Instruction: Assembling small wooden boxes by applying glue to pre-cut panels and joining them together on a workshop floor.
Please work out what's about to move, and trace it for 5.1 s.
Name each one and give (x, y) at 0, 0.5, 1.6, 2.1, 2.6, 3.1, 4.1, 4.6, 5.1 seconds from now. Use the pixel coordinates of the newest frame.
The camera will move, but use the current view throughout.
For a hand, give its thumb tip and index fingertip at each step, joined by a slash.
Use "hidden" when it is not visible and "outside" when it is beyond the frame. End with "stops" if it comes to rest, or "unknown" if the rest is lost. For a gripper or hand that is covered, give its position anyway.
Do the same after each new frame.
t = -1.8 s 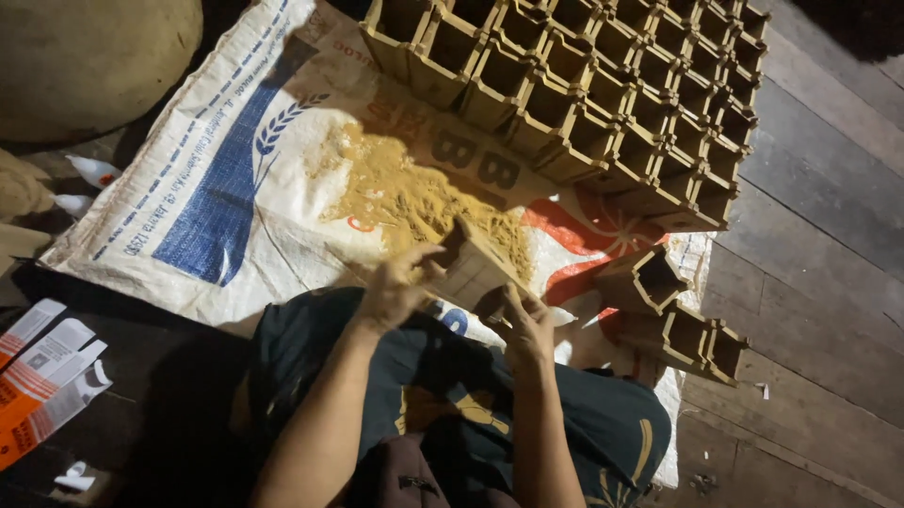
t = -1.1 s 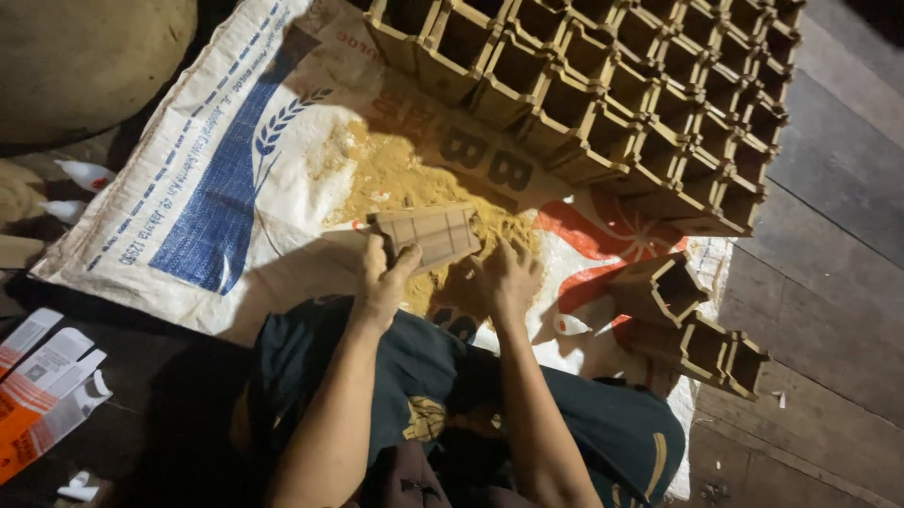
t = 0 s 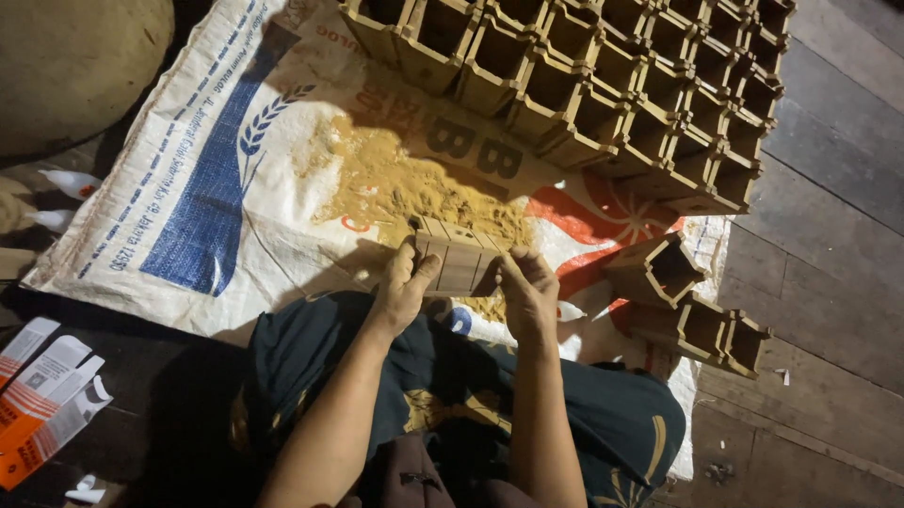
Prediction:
small grooved wooden box: (458, 260) (455, 264) (453, 261) (461, 270) (464, 269) (453, 266) (463, 266) (431, 246) (449, 259)
left hand: (439, 255)/(428, 263) (439, 273)/(427, 262) (441, 264)/(430, 252) (445, 270)/(436, 254) (454, 272)/(443, 254) (433, 264)/(430, 255) (448, 268)/(444, 260) (411, 229)/(402, 226) (442, 280)/(425, 245)
right hand: (502, 261)/(512, 252) (491, 270)/(508, 261) (500, 296)/(496, 280) (508, 264)/(510, 267) (484, 279)/(516, 263) (495, 299)/(490, 294) (473, 282)/(490, 256) (491, 301)/(519, 281) (488, 284)/(487, 281)

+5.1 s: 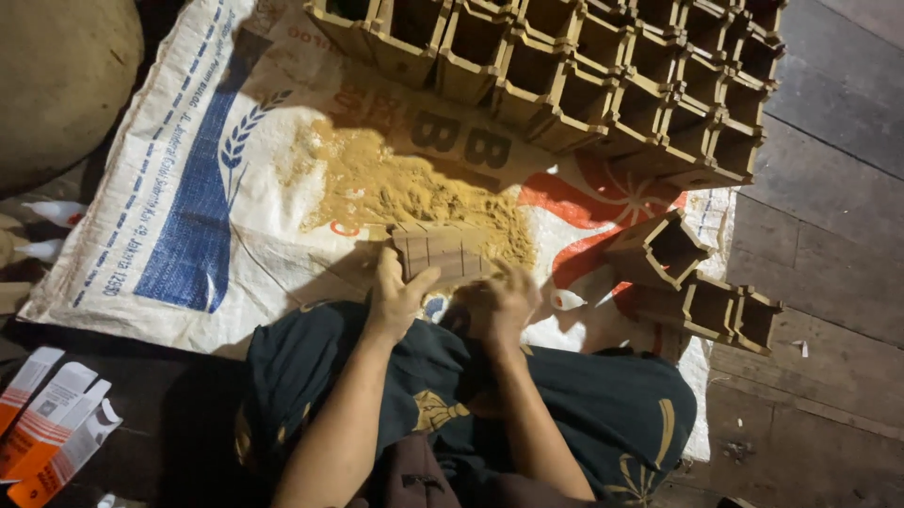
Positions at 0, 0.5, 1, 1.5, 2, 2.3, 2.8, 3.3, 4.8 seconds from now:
small grooved wooden box: (439, 257) (448, 264) (445, 266) (450, 267) (449, 259) (436, 248) (471, 273) (463, 267) (462, 266)
left hand: (434, 279)/(413, 245) (456, 290)/(442, 256) (446, 290)/(440, 262) (458, 290)/(447, 261) (449, 272)/(429, 247) (439, 269)/(413, 229) (467, 300)/(453, 258) (464, 302)/(466, 255) (454, 285)/(441, 254)
right hand: (483, 279)/(481, 276) (463, 261)/(472, 246) (443, 280)/(454, 241) (457, 288)/(461, 251) (503, 276)/(504, 264) (474, 289)/(482, 281) (503, 267)/(505, 272) (444, 282)/(448, 248) (481, 304)/(498, 299)

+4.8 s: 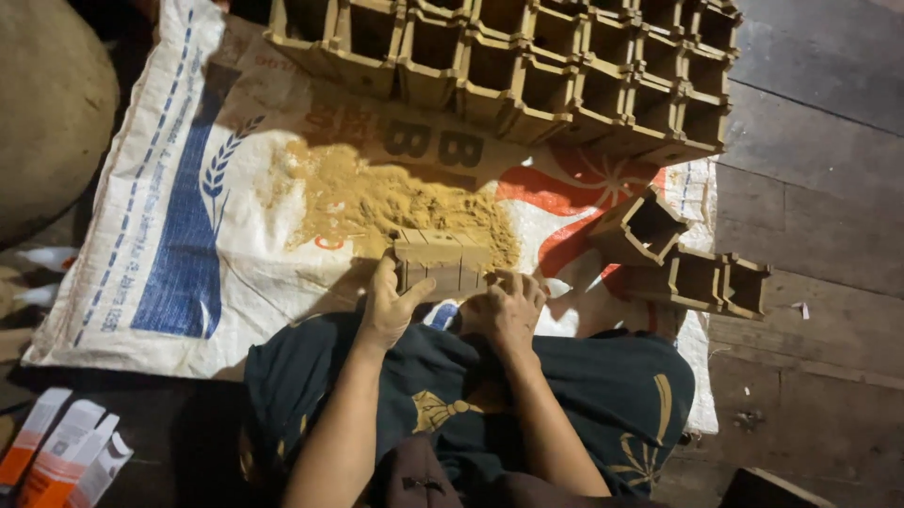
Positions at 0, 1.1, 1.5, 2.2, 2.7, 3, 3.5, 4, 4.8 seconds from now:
small grooved wooden box: (441, 265) (454, 277) (448, 273) (443, 272) (431, 261) (441, 271) (452, 280) (452, 281) (416, 287)
left hand: (435, 285)/(419, 257) (451, 297)/(440, 263) (446, 293)/(431, 263) (439, 286)/(423, 260) (433, 279)/(417, 256) (423, 296)/(412, 269) (448, 297)/(437, 263) (452, 298)/(441, 264) (419, 299)/(391, 266)
right hand: (471, 302)/(486, 295) (490, 278)/(507, 262) (489, 277)/(503, 252) (478, 290)/(472, 278) (462, 302)/(467, 299) (499, 275)/(504, 270) (485, 280)/(499, 266) (492, 276)/(501, 261) (481, 342)/(484, 331)

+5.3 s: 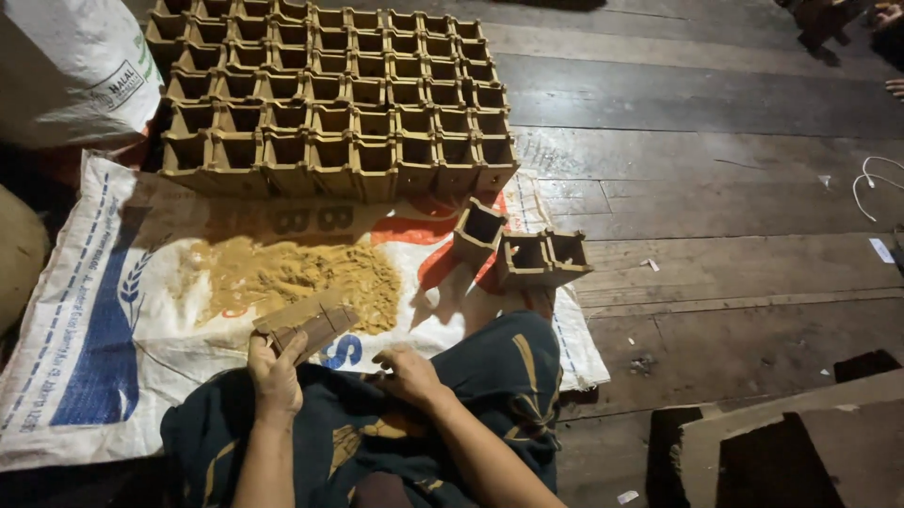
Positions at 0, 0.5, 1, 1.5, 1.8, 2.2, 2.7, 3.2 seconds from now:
small grooved wooden box: (308, 323) (324, 328) (321, 319) (309, 317) (297, 305) (299, 301) (306, 303) (295, 302)
left hand: (304, 332)/(280, 314) (320, 339)/(295, 324) (320, 333)/(283, 307) (292, 324)/(281, 311) (274, 310)/(270, 300) (283, 307)/(273, 299) (282, 304)/(284, 299) (271, 301)/(273, 296)
right hand: (371, 382)/(376, 363) (381, 429)/(356, 398) (379, 428)/(372, 430) (406, 338)/(406, 325) (388, 335)/(388, 328) (386, 334)/(389, 329) (394, 337)/(395, 329) (384, 332)/(385, 329)

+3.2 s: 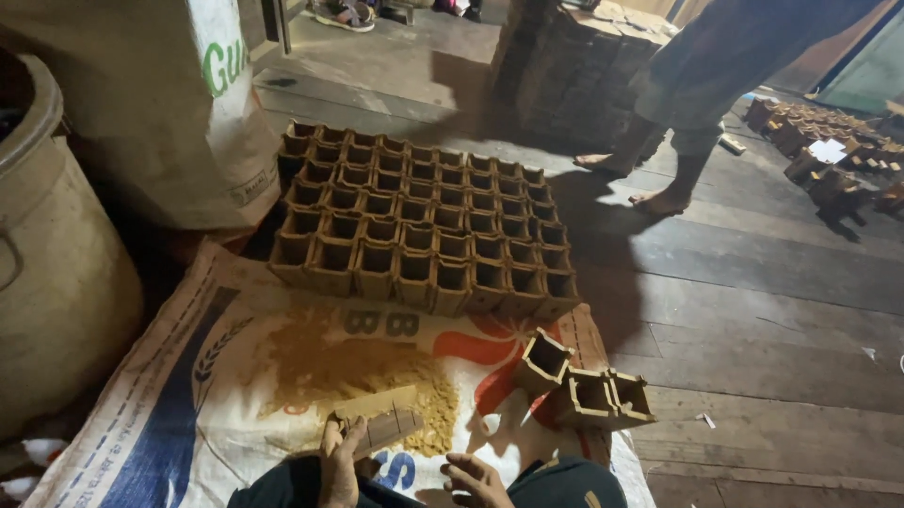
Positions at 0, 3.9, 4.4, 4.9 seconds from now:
small grooved wooden box: (379, 419) hidden hidden (373, 437)

